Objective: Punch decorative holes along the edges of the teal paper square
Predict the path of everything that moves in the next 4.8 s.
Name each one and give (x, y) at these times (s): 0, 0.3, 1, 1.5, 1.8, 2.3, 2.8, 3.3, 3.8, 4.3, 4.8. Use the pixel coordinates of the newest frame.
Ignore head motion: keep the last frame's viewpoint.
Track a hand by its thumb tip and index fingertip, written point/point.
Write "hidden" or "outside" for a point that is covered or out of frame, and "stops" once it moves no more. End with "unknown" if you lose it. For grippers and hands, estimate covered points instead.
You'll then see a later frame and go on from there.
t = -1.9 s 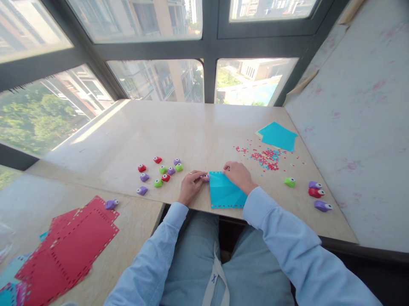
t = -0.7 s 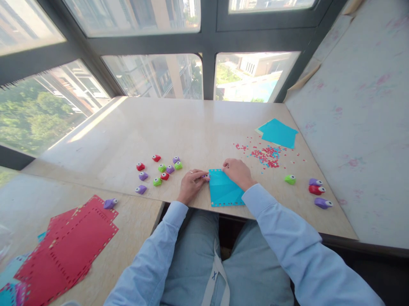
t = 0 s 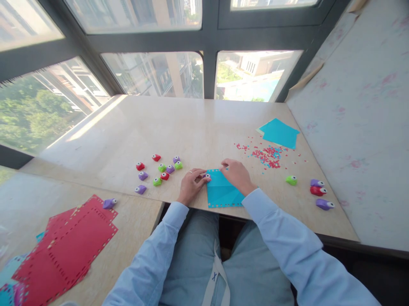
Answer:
purple craft punch: (206, 177) (205, 178) (206, 176) (208, 176) (209, 177) (208, 177) (209, 176) (209, 177) (208, 176) (195, 171) (175, 167)
left hand: (208, 177)/(208, 173) (207, 176)/(204, 173) (208, 176)/(207, 176) (210, 174)/(207, 175) (213, 175)/(203, 183) (214, 175)/(204, 184) (215, 175)/(204, 181) (215, 176)/(202, 178) (213, 174)/(203, 176) (199, 174)/(197, 171) (180, 168)/(177, 164)
right hand: (223, 168)/(222, 166) (235, 185)/(231, 177) (231, 198)/(227, 185) (231, 197)/(227, 185) (231, 197)/(227, 185) (231, 197)/(228, 185) (231, 197)/(228, 185) (232, 196)/(228, 185) stops

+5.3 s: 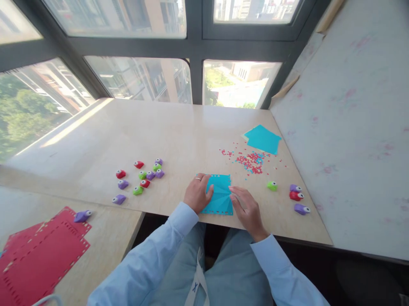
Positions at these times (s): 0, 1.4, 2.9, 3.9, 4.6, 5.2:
green craft punch: (272, 185) (239, 185) (234, 185) stops
left hand: (210, 185)/(210, 177) (212, 184)/(214, 183) (218, 179)/(218, 175) (219, 177)/(218, 175) (219, 180)/(219, 177) (225, 181)/(225, 176)
right hand: (234, 197)/(228, 189) (241, 187)/(237, 182) (236, 187)/(233, 181) stops

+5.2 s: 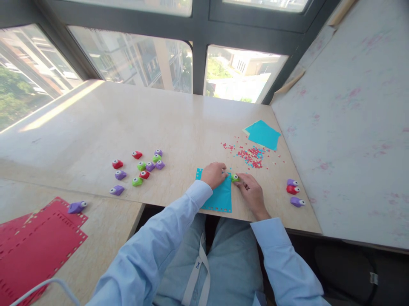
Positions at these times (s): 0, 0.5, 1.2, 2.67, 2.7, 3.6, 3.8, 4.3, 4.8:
left hand: (227, 174)/(226, 170) (228, 171)/(228, 173) (229, 170)/(230, 172) (230, 170)/(231, 172) (230, 170)/(231, 172) (224, 164)/(226, 162) (225, 177)/(227, 172) (226, 188)/(228, 176) (227, 189)/(228, 178)

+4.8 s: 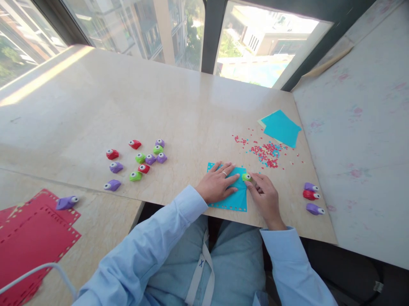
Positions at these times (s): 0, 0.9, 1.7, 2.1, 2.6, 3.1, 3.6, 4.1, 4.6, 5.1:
left hand: (237, 190)/(239, 177) (238, 187)/(240, 175) (221, 170)/(226, 168) (211, 165)/(217, 164) (213, 167)/(220, 167) (215, 168)/(222, 168) (225, 172)/(226, 170) stops
right hand: (248, 182)/(248, 174) (252, 180)/(255, 175) (252, 176)/(256, 180) (249, 177)/(256, 181) (245, 177)/(258, 178) (247, 176)/(256, 180) (249, 176)/(246, 172) (247, 179)/(245, 172) (250, 181)/(247, 174) (251, 181)/(247, 174)

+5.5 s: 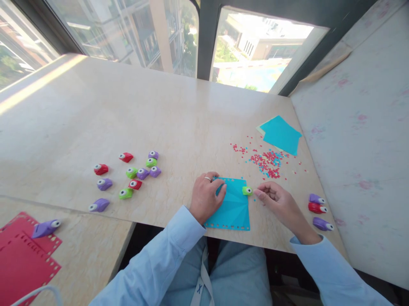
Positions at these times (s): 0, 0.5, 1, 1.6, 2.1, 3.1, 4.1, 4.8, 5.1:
green craft punch: (247, 190) (246, 191) (246, 190) (247, 190) (247, 190) (236, 206) (196, 187) (175, 187) (182, 191)
left hand: (225, 185)/(225, 185) (224, 183)/(225, 184) (224, 183)/(224, 184) (223, 182)/(224, 183) (223, 182)/(224, 183) (226, 197)/(231, 193) (200, 190)/(195, 182) (178, 191)/(179, 182) (185, 194)/(186, 185)
right hand: (255, 191)/(257, 190) (244, 191)/(254, 190) (239, 192)/(251, 187) (239, 190)/(252, 187) (248, 197)/(247, 184) (242, 209)/(232, 199) (242, 220)/(235, 210) (244, 220)/(235, 215) (242, 220)/(235, 217)

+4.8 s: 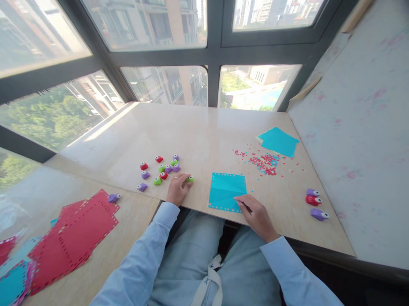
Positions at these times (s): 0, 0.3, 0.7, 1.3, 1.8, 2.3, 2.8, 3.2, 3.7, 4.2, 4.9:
green craft punch: (190, 179) (194, 181) (208, 183) (208, 181) (209, 181) stops
left hand: (192, 182)/(192, 176) (196, 184)/(197, 177) (209, 185)/(211, 178) stops
right hand: (240, 202)/(234, 200) (239, 202)/(234, 201) (238, 202)/(233, 201) (232, 197)/(232, 184) (226, 200)/(226, 187) (228, 198)/(225, 187) (230, 195)/(224, 186) (227, 195)/(223, 186) stops

